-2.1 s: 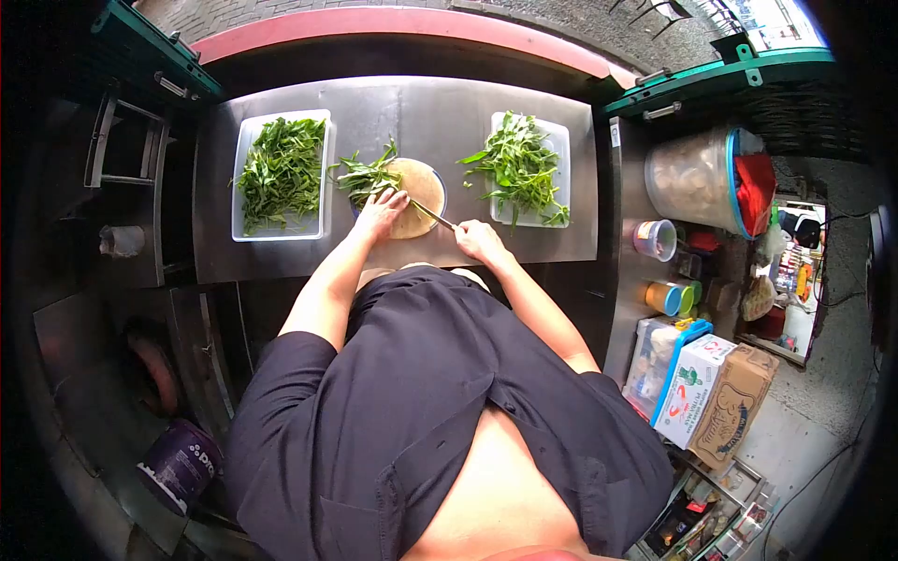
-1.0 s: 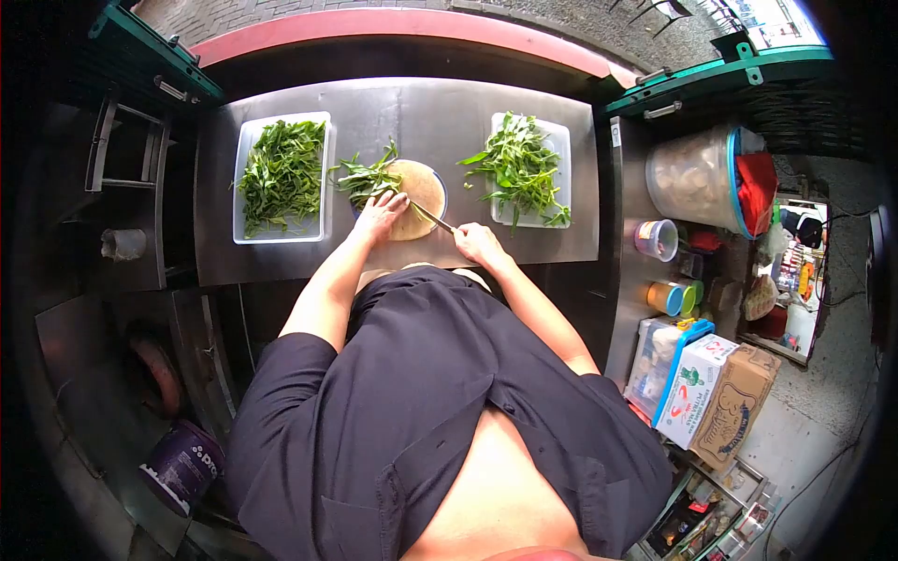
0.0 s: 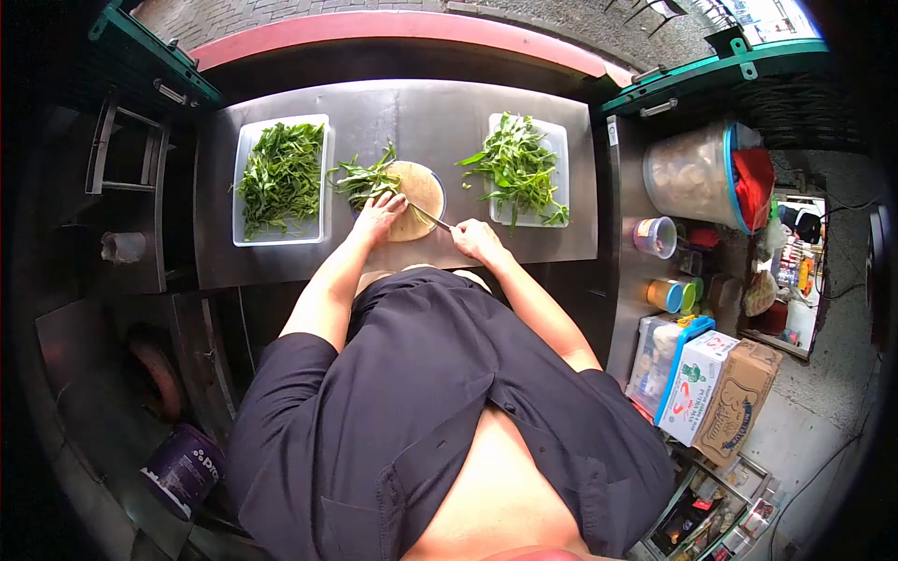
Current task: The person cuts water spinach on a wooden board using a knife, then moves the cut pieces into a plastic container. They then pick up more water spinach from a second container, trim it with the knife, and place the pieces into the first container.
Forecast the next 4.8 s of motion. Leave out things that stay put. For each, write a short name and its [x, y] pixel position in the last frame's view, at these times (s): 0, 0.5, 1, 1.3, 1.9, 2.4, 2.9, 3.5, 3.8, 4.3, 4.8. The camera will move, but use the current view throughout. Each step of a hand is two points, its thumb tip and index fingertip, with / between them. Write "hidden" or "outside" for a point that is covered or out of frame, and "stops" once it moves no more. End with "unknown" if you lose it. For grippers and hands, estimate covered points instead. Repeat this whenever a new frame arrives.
kitchen knife with wooden handle: [434, 219] [436, 220] [445, 231] [439, 235] [429, 238] [432, 238] [439, 240] [433, 226] [443, 225] [436, 223] [433, 239]
left hand: [384, 226]/[406, 202] [383, 228]/[405, 202] [399, 221]/[405, 216] [403, 222]/[400, 221] [399, 235]/[401, 219] [398, 247]/[401, 223] stops
right hand: [453, 231]/[456, 238] [454, 233]/[456, 239] [462, 245]/[464, 253] [458, 251]/[456, 254] [447, 255]/[446, 256] [449, 253]/[450, 253] [456, 259]/[459, 254] [456, 246]/[455, 235] [466, 247]/[464, 232] [458, 244]/[458, 233] [451, 253]/[449, 247]

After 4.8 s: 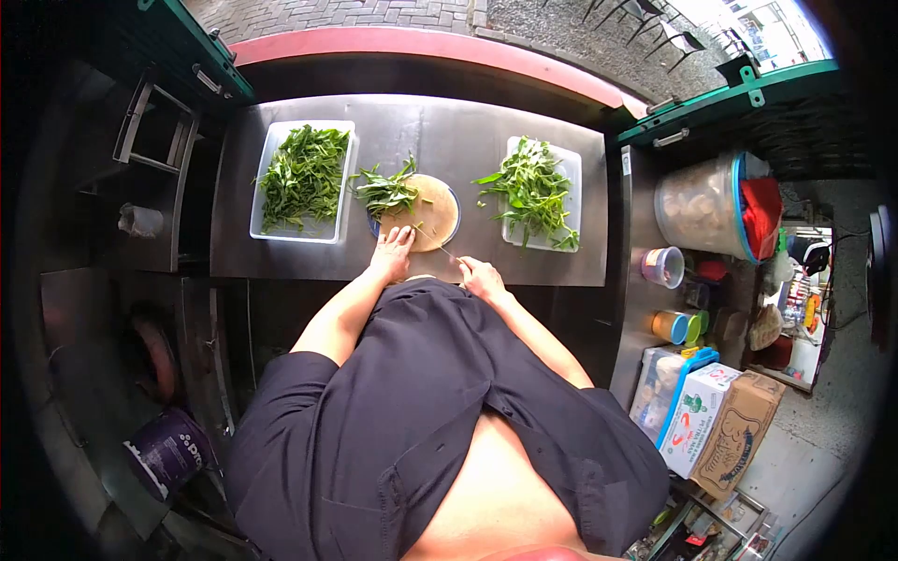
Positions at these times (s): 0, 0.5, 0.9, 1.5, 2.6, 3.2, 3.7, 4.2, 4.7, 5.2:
kitchen knife with wooden handle: [445, 251] [445, 257] [444, 237] [431, 257] [429, 233] [427, 249] [448, 232] [436, 231] stops
left hand: [404, 258]/[412, 230] [405, 258]/[412, 228] [396, 261]/[409, 232] [392, 266]/[402, 240] [389, 269]/[397, 238] [383, 263]/[386, 230] [379, 267]/[388, 235] [386, 264]/[400, 235] [397, 254]/[404, 222] [397, 249]/[404, 219]
right hand: [461, 265]/[460, 260] [460, 279]/[461, 268] [459, 260]/[459, 252] [447, 273]/[447, 265] [447, 260]/[448, 249] [443, 271]/[445, 257] [458, 260]/[463, 248] [446, 264]/[452, 249] [438, 268]/[443, 253] [448, 268]/[453, 252]

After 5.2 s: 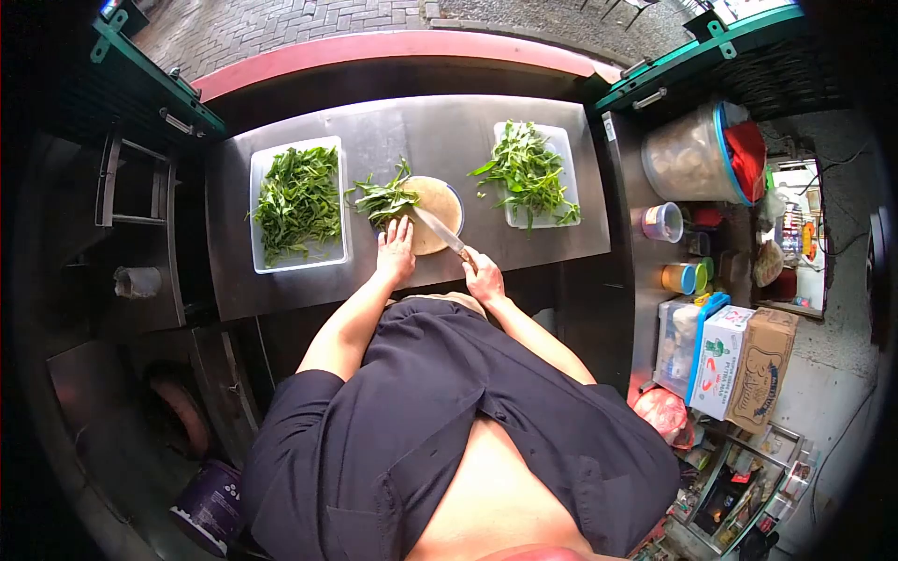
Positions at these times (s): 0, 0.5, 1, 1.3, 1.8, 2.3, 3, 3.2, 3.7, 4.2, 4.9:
kitchen knife with wooden handle: [446, 234] [443, 238] [483, 245] [484, 240] [503, 227] [513, 236] stops
left hand: [409, 255]/[409, 224] [406, 262]/[411, 231] [431, 259]/[443, 232] [428, 254]/[428, 224] [463, 251]/[466, 223] [545, 209]/[543, 187] [547, 217]/[551, 191] [553, 209]/[554, 184] [549, 197]/[545, 191] [557, 195]/[556, 197] [542, 168]/[543, 173]
right hand: [465, 264]/[466, 247] [459, 266]/[462, 252] [488, 268]/[494, 259] [494, 265]/[498, 254] [516, 253]/[517, 239] [554, 180]/[563, 173] [586, 183]/[585, 181] [592, 184]/[593, 181] [602, 176]/[605, 172] [591, 185]/[595, 184] [572, 210]/[568, 200]

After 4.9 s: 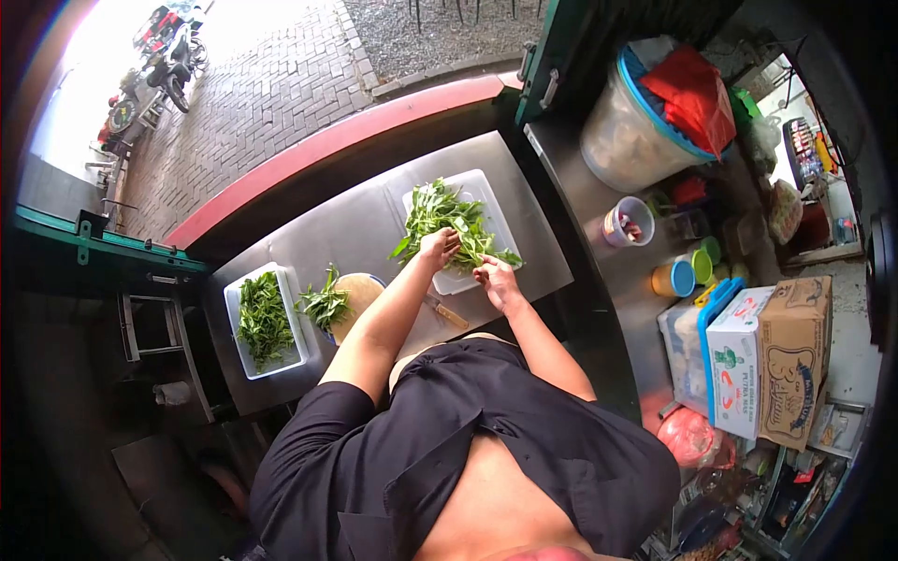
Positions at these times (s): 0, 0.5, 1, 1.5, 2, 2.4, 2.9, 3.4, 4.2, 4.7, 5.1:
kitchen knife with wooden handle: [434, 303] [434, 303] [434, 303] [402, 317] [432, 296] [434, 307] [412, 328] [397, 324] [401, 305] [405, 323] [401, 326]
leafy water spinach sprig: [460, 247] [450, 239] [445, 241] [393, 295] [361, 320] [356, 313] [352, 314] [341, 314] [329, 295] [360, 297] [361, 299]
left hand: [449, 227]/[455, 230] [440, 229]/[452, 231] [432, 253]/[443, 252] [393, 313]/[391, 307] [372, 333]/[368, 330] [363, 324]/[362, 322] [372, 339]/[368, 329] [354, 331]/[350, 326] [341, 316]/[336, 313] [366, 319]/[363, 317] [364, 320]/[363, 318]
right hand: [478, 265]/[477, 254] [475, 255]/[466, 246] [451, 260]/[450, 248] [403, 332]/[404, 317] [438, 336]/[447, 313] [439, 343]/[444, 330] [409, 353]/[409, 346] [406, 346]/[414, 346] [402, 331]/[407, 328] [407, 349]/[413, 347] [407, 351]/[411, 349]

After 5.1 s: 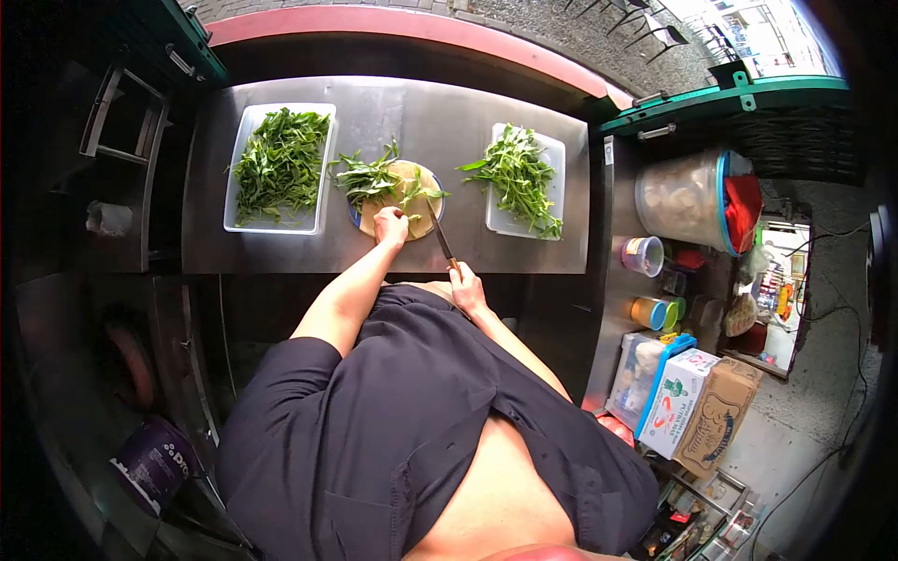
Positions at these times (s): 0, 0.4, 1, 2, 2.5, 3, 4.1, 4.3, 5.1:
kitchen knife with wooden handle: [442, 240] [427, 246] [426, 248] [432, 248] [444, 236] [438, 237] [436, 238] [431, 244] [426, 249]
left hand: [404, 216]/[400, 214] [402, 218]/[397, 218] [402, 228]/[399, 217] [388, 239]/[399, 219] [389, 240]/[402, 221] [404, 225]/[401, 224] [405, 218]/[399, 219] stops

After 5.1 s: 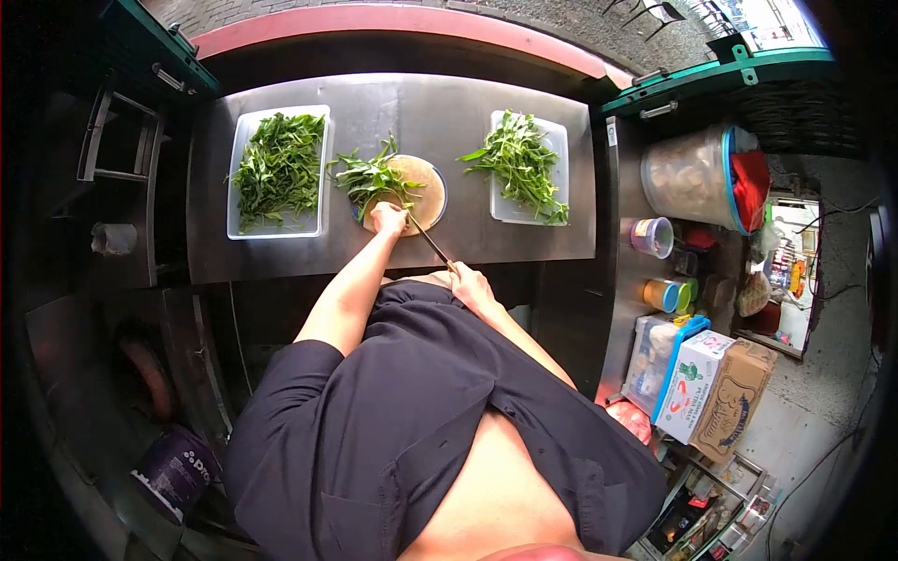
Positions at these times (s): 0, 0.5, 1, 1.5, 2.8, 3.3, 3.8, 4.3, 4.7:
kitchen knife with wooden handle: [431, 243] [430, 244] [430, 245] [435, 246] [441, 245] [453, 238] [441, 225] [427, 229] [441, 223]
left hand: [406, 211]/[401, 212] [405, 212]/[399, 212] [404, 212]/[400, 212] [405, 212]/[400, 212] [403, 211]/[396, 210] [410, 215]/[403, 214] [406, 217]/[399, 216] [403, 213]/[396, 210] [397, 237]/[393, 238]
right hand: [452, 273]/[454, 270] [450, 273]/[453, 272] [449, 274]/[450, 274] [453, 272]/[458, 272] [458, 271]/[461, 267] [464, 256]/[465, 250] [453, 246]/[455, 241] [446, 254]/[447, 248] [455, 248]/[455, 243]

